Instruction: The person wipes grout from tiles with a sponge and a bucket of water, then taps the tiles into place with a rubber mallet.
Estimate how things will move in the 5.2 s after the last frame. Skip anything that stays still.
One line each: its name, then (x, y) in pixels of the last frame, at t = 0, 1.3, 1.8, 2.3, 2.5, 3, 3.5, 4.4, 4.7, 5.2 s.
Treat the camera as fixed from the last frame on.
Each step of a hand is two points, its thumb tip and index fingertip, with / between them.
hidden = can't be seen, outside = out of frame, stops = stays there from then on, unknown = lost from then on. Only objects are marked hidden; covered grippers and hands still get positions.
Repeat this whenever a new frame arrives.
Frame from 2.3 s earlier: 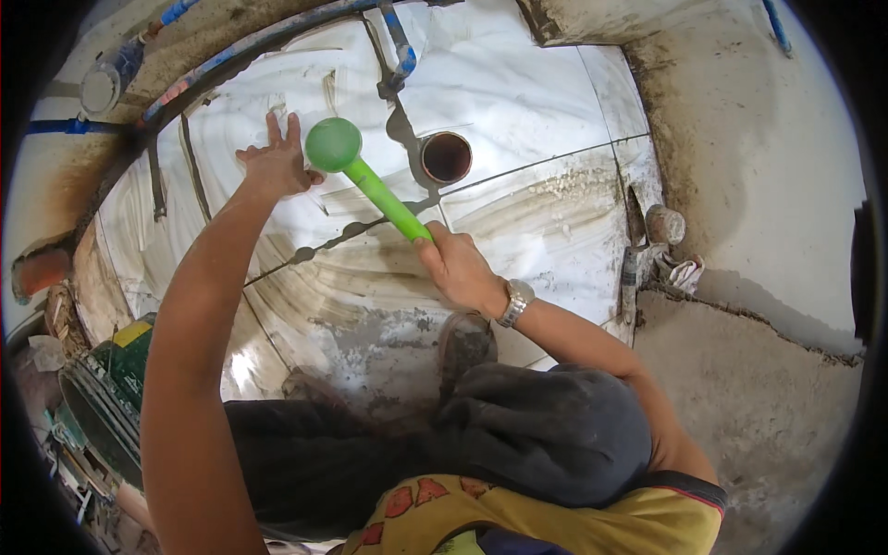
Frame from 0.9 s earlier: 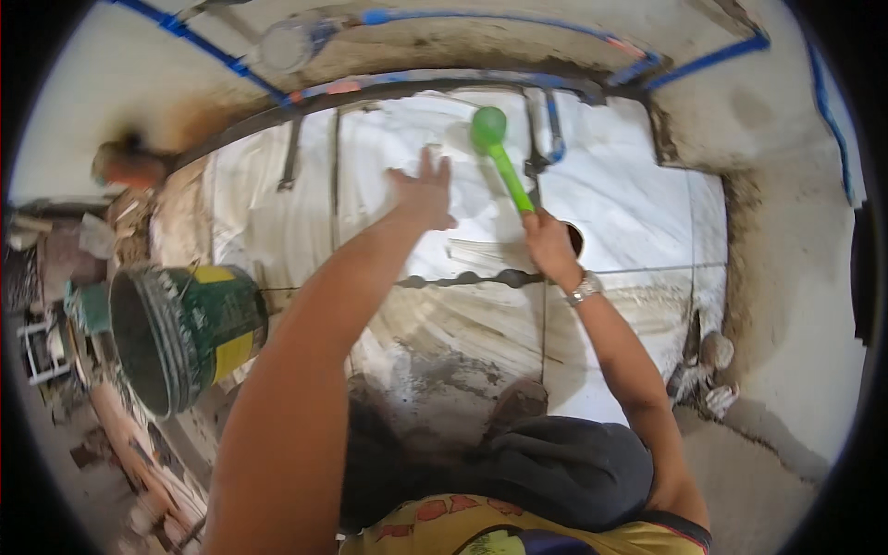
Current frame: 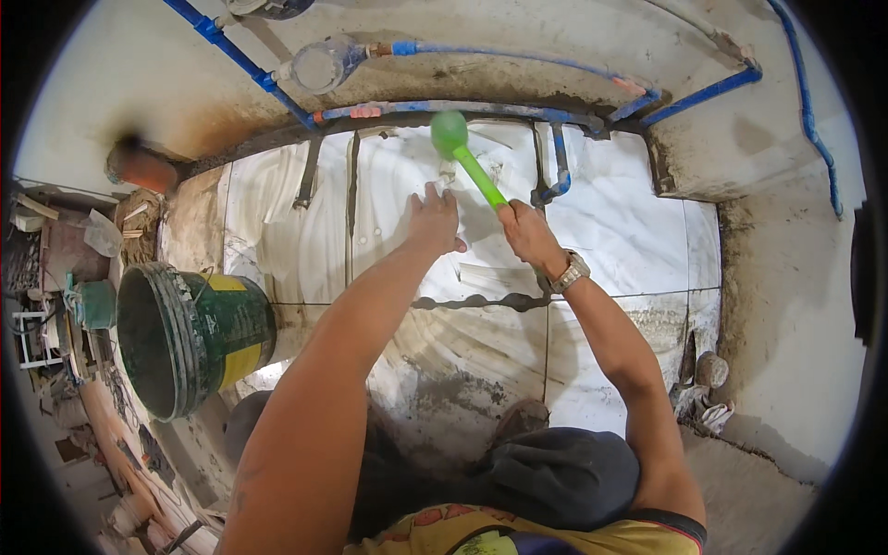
green rubber mallet: (469, 164) (421, 160) (417, 157) (424, 159) (422, 160) (477, 180) (556, 273) (492, 255) (491, 264) (504, 253)
left hand: (461, 252)/(445, 191) (460, 251)/(447, 194) (461, 251)/(450, 196) (461, 251)/(451, 196) (455, 250)/(446, 194) (459, 252)/(445, 195) (429, 242)/(432, 184) (443, 248)/(420, 192) (445, 247)/(416, 196) unknown
right hand: (507, 213)/(511, 218) (454, 222)/(461, 202) (455, 224)/(459, 203) (459, 224)/(464, 208) (458, 219)/(465, 210) (510, 236)/(507, 231) (571, 334)/(562, 344) (514, 331)/(517, 330) (506, 336)/(510, 331) (513, 320)/(516, 314)

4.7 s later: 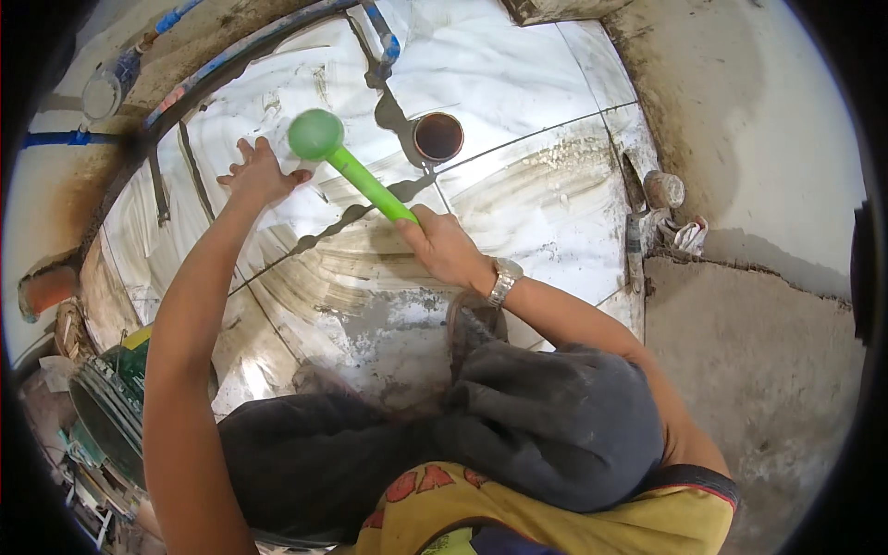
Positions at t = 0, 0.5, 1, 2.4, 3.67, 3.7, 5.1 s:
green rubber mallet: (350, 168) (358, 147) (341, 150) (343, 134) (323, 158) (334, 157) (349, 135)
right hand: (402, 235)/(408, 228) (401, 214)/(406, 207) (401, 218)/(404, 207) (399, 191)/(405, 188) (408, 209)/(409, 212) (411, 210)/(412, 209) (410, 197)/(407, 182)

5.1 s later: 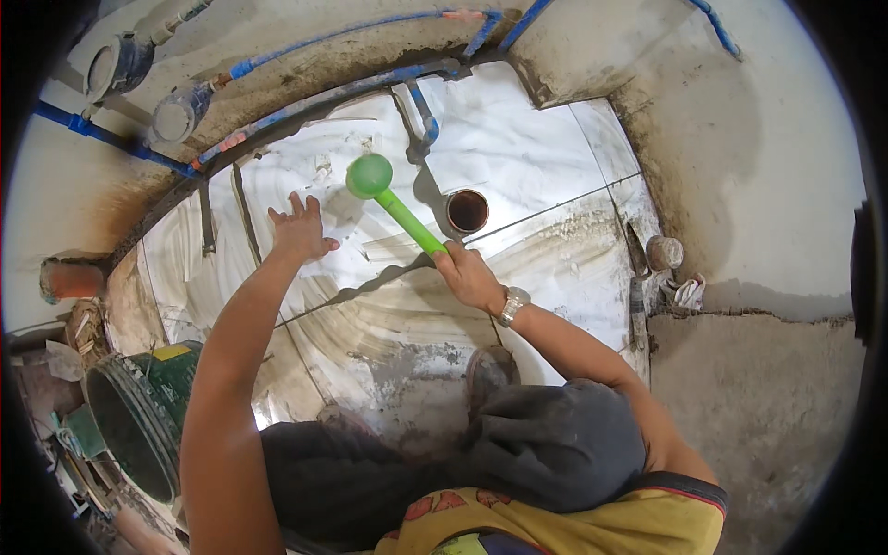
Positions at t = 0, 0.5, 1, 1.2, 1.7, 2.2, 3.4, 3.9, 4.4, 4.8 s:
green rubber mallet: (394, 207) (531, 273) (606, 319) (597, 315) (602, 326) stops
blue sponge: hidden hidden hidden hidden hidden hidden hidden (103, 260) (195, 264) (258, 309)
left hand: (333, 249)/(307, 199) (326, 237)/(306, 196) (211, 270)/(201, 213) (111, 310)/(85, 276) (177, 380)/(168, 369) (178, 353)/(172, 347) (113, 413)/(105, 403) (105, 255)/(100, 227) (195, 253)/(202, 248) (254, 322)/(250, 286)
right hand: (439, 264)/(436, 251) (519, 309)/(528, 297) (593, 340)/(598, 340) (583, 331)/(591, 330) (686, 185)/(686, 184) (728, 163)/(732, 180) (650, 161)/(647, 168) (657, 178)/(653, 182) (660, 164)/(666, 174) (668, 172)/(669, 179)

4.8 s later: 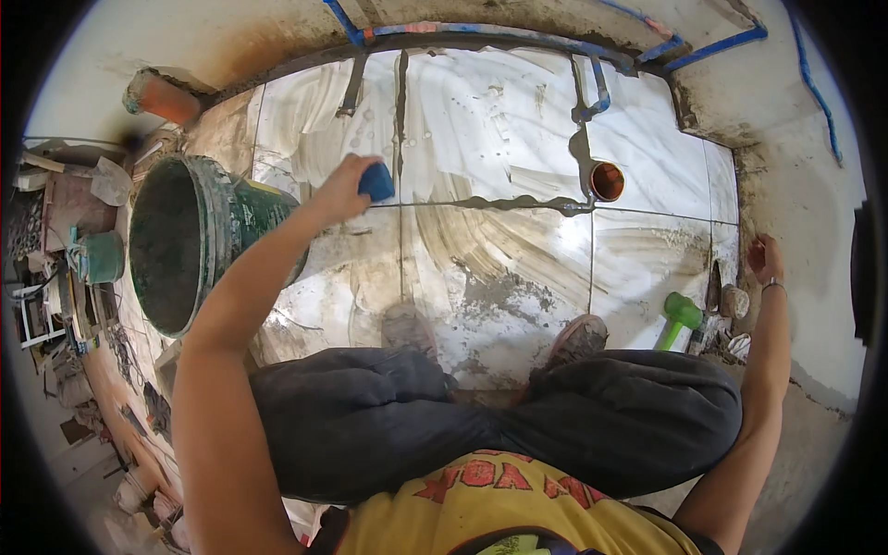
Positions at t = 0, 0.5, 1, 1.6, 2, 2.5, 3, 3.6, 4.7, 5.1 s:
blue sponge: (375, 182) (395, 220) (397, 105) (384, 49) (356, 41) (157, 214) hidden hidden (543, 89) (544, 90)
left hand: (364, 193)/(378, 157) (378, 220)/(400, 206) (388, 114)/(396, 97) (383, 59)/(387, 50) (355, 50)/(354, 36) (138, 207)/(149, 194) (211, 281)/(220, 270) (191, 226)/(194, 212) (546, 95)/(543, 72) (549, 100)/(540, 84)
right hand: (758, 233)/(757, 239) (754, 236)/(752, 240) (773, 281)/(770, 284) (788, 326)/(784, 328) (782, 294)/(780, 299) (761, 232)/(761, 239) (768, 254)/(766, 261) (750, 188)/(747, 191) (560, 328)/(555, 323) (564, 327)/(560, 323)

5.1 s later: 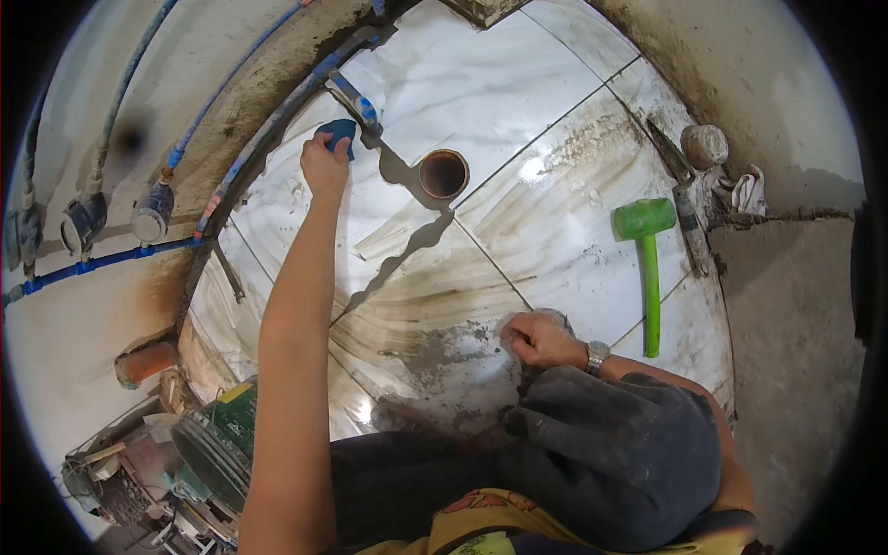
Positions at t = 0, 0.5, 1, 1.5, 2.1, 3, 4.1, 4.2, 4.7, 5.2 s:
blue sponge: (337, 137) (390, 159) (399, 159) (407, 168) (386, 156) (420, 200) (480, 217) (464, 231) (374, 302) (227, 375)
left hand: (349, 140)/(330, 135) (386, 160)/(376, 157) (387, 160)/(381, 154) (392, 165)/(387, 159) (381, 164)/(379, 153) (406, 203)/(412, 191) (469, 205)/(480, 202) (457, 219)/(469, 218) (366, 296)/(375, 294) (203, 370)/(207, 367)
right hand: (514, 342)/(511, 337) (514, 341)/(511, 334) (514, 341)/(512, 333) (516, 340)/(513, 333) (516, 338)/(512, 331) (517, 338)/(513, 330) (519, 336)/(513, 332) (521, 335)/(515, 331) (527, 327)/(522, 325) (529, 319)/(526, 318)

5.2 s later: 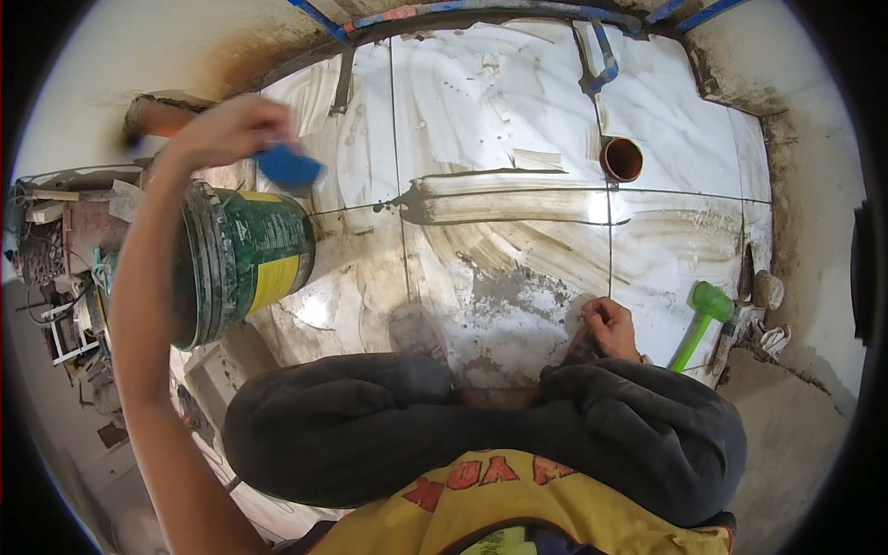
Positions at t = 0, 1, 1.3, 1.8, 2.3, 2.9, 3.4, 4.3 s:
blue sponge: (289, 166) hidden hidden hidden (137, 232) (646, 222) (410, 225) (607, 183)
left hand: (265, 143)/(272, 143) (216, 266)/(222, 261) (208, 248)/(215, 242) (176, 248)/(183, 239) (129, 210)/(139, 198) (632, 223)/(657, 223) (388, 235)/(418, 241) (598, 181)/(606, 177)
right hand: (590, 312)/(585, 311) (576, 325)/(573, 322) stops

